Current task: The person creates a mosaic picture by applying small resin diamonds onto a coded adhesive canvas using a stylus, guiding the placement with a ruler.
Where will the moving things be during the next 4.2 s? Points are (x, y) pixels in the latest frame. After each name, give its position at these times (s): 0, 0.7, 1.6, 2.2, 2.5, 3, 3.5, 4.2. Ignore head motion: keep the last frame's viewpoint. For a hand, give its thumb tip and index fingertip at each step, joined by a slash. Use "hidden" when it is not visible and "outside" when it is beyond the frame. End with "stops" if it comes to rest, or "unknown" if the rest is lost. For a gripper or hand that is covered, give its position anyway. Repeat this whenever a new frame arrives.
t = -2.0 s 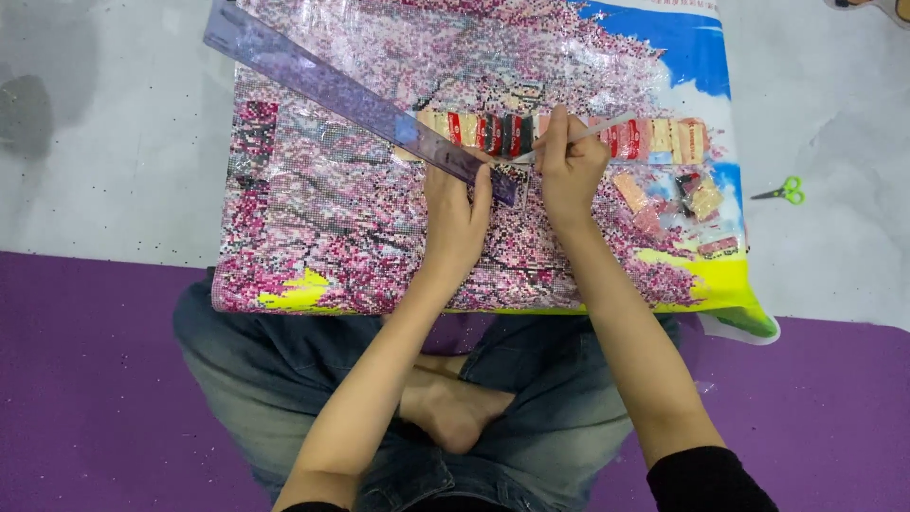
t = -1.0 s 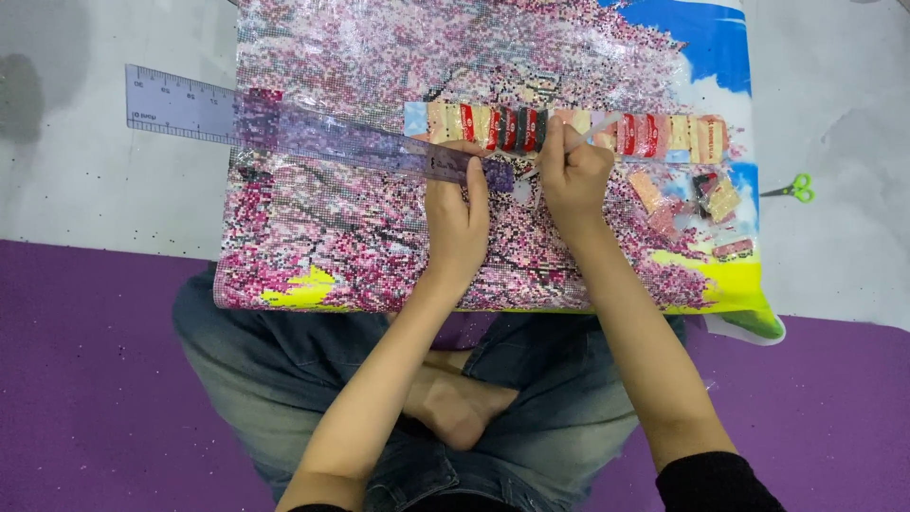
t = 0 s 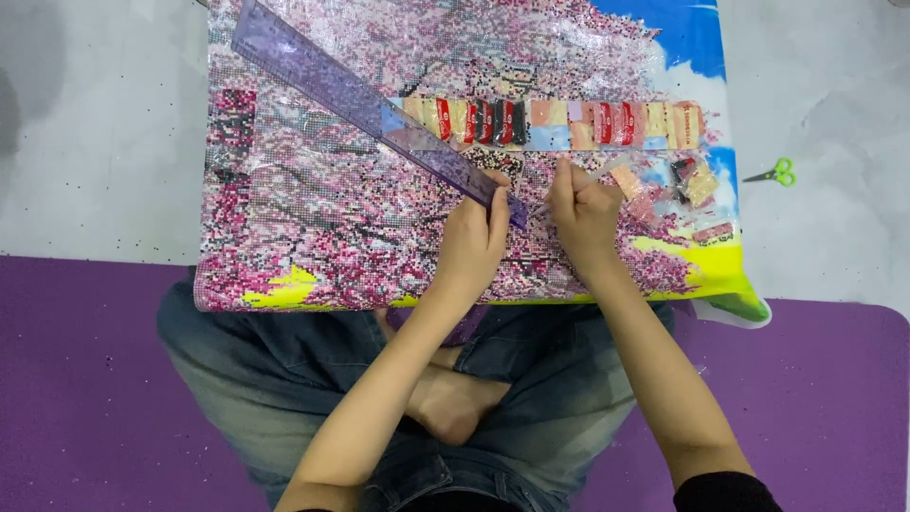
right hand: (562, 160)/(548, 207) (560, 161)/(547, 209) (554, 165)/(543, 210) (552, 162)/(542, 210) (540, 168)/(543, 211) (548, 168)/(541, 208) stops

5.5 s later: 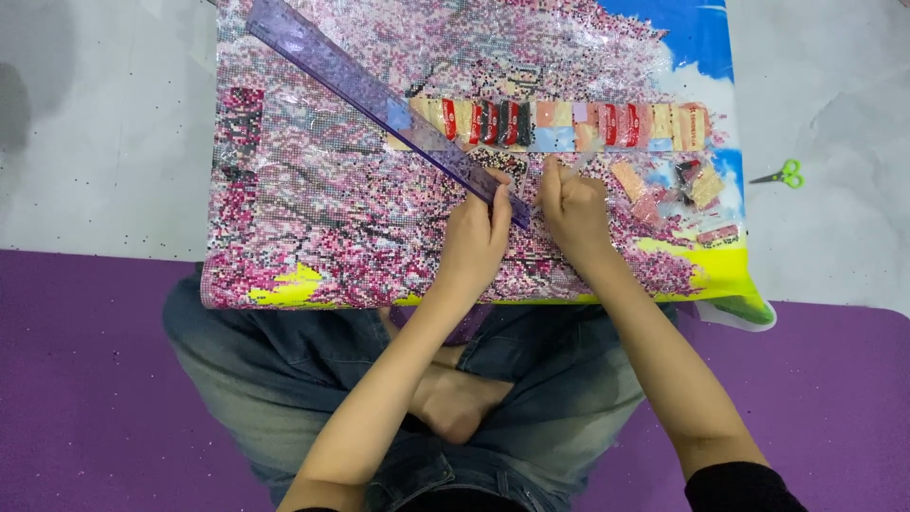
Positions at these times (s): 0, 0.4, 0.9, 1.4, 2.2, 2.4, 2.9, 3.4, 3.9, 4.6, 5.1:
translucent purple ruler: (392, 115) (395, 116) (525, 106) (560, 113) (554, 103) (555, 104) (546, 105) (383, 105) (397, 106) (406, 103) (408, 103)
clear white stylus pen: (573, 176) (568, 182) (633, 180) (639, 157) (543, 143) (542, 143) (611, 140) (596, 178) (565, 203) (560, 202) (570, 192)
left hand: (498, 187)/(507, 187) (497, 187)/(507, 188) (514, 219)/(527, 230) (529, 234)/(539, 226) (521, 228)/(515, 241) (523, 230)/(516, 242) (522, 228)/(520, 232) (491, 193)/(507, 193) (494, 181)/(506, 179) stops
right hand: (549, 161)/(540, 210) (547, 168)/(543, 212) (635, 157)/(579, 182) (632, 122)/(600, 137) (521, 113)/(508, 155) (519, 115)/(509, 152) (612, 111)/(568, 155) (575, 156)/(551, 201) (541, 177)/(547, 217) (535, 179)/(544, 217) (546, 173)/(540, 211)

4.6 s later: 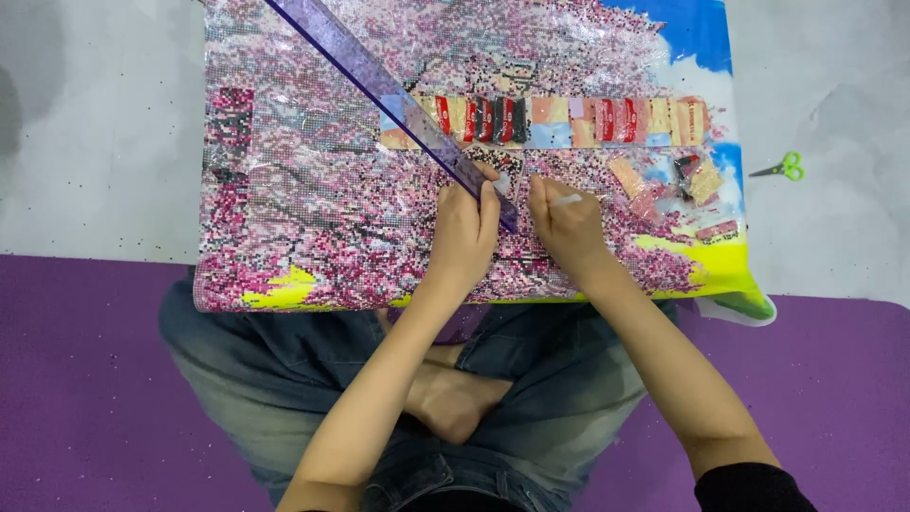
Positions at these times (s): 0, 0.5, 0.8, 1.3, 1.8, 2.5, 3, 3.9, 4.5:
translucent purple ruler: (398, 104) (401, 104) (405, 104) (370, 111) (370, 140) (366, 140) (371, 136) (287, 92) (278, 95)
clear white stylus pen: (556, 202) (566, 192) (582, 181) (663, 183) (621, 250) (581, 246) (575, 166) (595, 128) (552, 136)
left hand: (488, 183)/(501, 180) (486, 182)/(500, 182) (486, 182)/(500, 182) (469, 175)/(489, 179) (449, 176)/(470, 180) (446, 178)/(465, 181) (452, 173)/(470, 177) (436, 147)/(451, 148) (438, 145)/(450, 139)
right hand: (531, 179)/(540, 217) (541, 172)/(536, 211) (564, 160)/(542, 204) (694, 166)/(641, 177) (581, 203)/(588, 204) (544, 215)/(543, 199) (522, 205)/(589, 105) (591, 96)/(563, 127) (538, 108)/(524, 150)

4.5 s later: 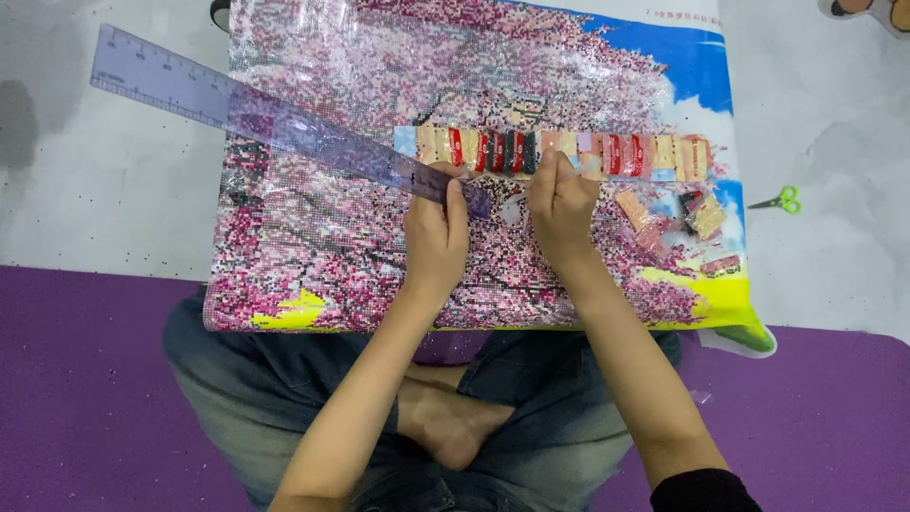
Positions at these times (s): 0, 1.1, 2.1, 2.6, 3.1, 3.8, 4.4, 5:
translucent purple ruler: (296, 132) (388, 133) (397, 138) (405, 139) (465, 152) (582, 151) (491, 165) (554, 157)
clear white stylus pen: (563, 178) (606, 217) (602, 220) (600, 222) (601, 222) (622, 211) (636, 206) (632, 204)
left hand: (451, 184)/(464, 178) (515, 222)/(526, 217) (510, 223)/(519, 217) (511, 224)/(520, 220) (509, 229)/(522, 241) (544, 268)/(538, 257) (516, 253)/(524, 265) (536, 264)/(541, 243)
right hand: (550, 151)/(535, 189) (629, 189)/(582, 223) (614, 188)/(572, 229) (607, 191)/(570, 232) (604, 187)/(565, 230) (654, 184)/(601, 212) (661, 181)/(606, 207) (655, 177)/(599, 203)

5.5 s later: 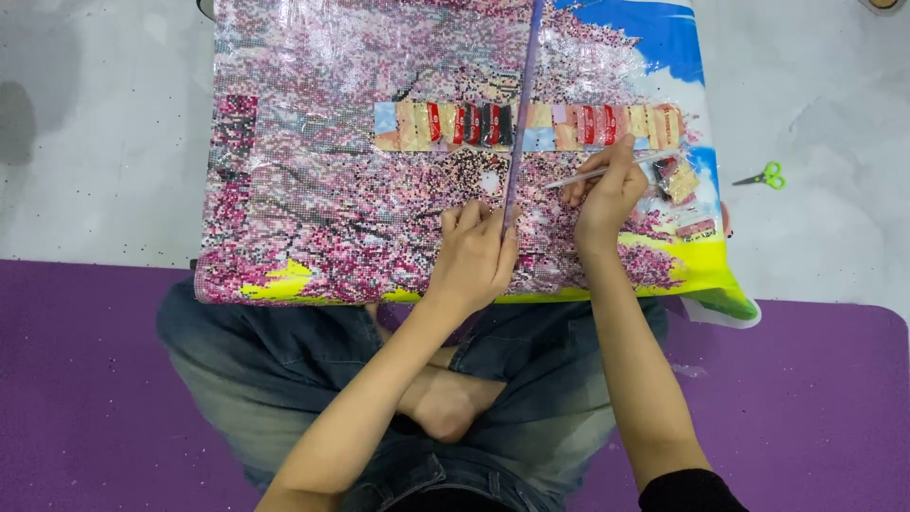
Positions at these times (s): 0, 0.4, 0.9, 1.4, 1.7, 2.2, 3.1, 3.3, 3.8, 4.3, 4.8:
translucent purple ruler: (522, 121) (522, 123) (251, 143) (226, 127) (232, 119) (234, 110) (365, 118) (361, 117) (366, 114) (275, 227) (270, 181)
clear white stylus pen: (609, 169) (614, 169) (550, 130) (528, 142) (525, 143) (548, 127) (576, 185) (576, 185) (574, 181) (572, 155) (529, 144)
left hand: (513, 226)/(519, 209) (517, 227)/(519, 213) (397, 156)/(408, 152) (400, 160)/(411, 147) (404, 157)/(415, 143) (409, 156)/(419, 145) (487, 195)/(499, 197) (485, 198)/(495, 198) (484, 195)/(495, 192) (411, 181)/(425, 168) (389, 176)/(406, 167)
right hand: (634, 141)/(582, 171) (638, 142)/(587, 168) (530, 104)/(514, 152) (517, 112)/(503, 158) (517, 114)/(503, 159) (548, 98)/(518, 139) (566, 154)/(541, 201) (562, 155)/(538, 202) (579, 154)/(545, 200) (561, 128)/(534, 173) (507, 122)/(498, 167)

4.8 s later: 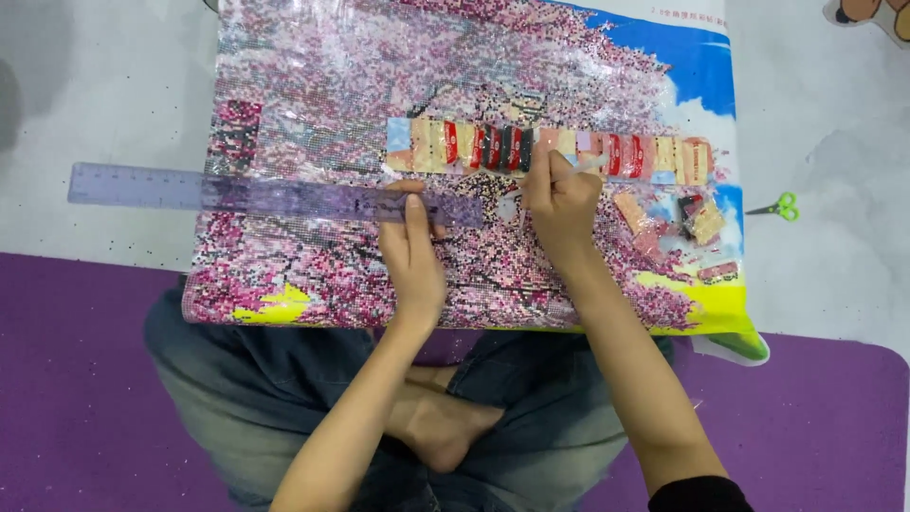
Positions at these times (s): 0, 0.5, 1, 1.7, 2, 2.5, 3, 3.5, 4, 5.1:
translucent purple ruler: (279, 198) (277, 186) (356, 142) (378, 133) (381, 134) (285, 146) (306, 101) (292, 128) (241, 181) (372, 151)
clear white stylus pen: (560, 172) (558, 177) (617, 206) (593, 214) (599, 208) (605, 196) (579, 158) (565, 168) (531, 162) (600, 207)
left hand: (408, 199)/(427, 190) (414, 196)/(434, 188) (497, 216)/(511, 213) (497, 219)/(514, 215) (499, 218)/(512, 215) (443, 177)/(457, 170) (456, 175)/(469, 173) (460, 178)/(474, 172) (418, 170)/(429, 161) (511, 220)/(522, 213)
right hand: (539, 147)/(523, 193) (535, 146)/(523, 190) (625, 175)/(588, 213) (580, 184)/(557, 230) (594, 183)/(564, 224) (611, 164)/(571, 206) (564, 139)/(533, 181) (555, 136)/(524, 180) (507, 145)/(497, 188) (595, 180)/(565, 227)

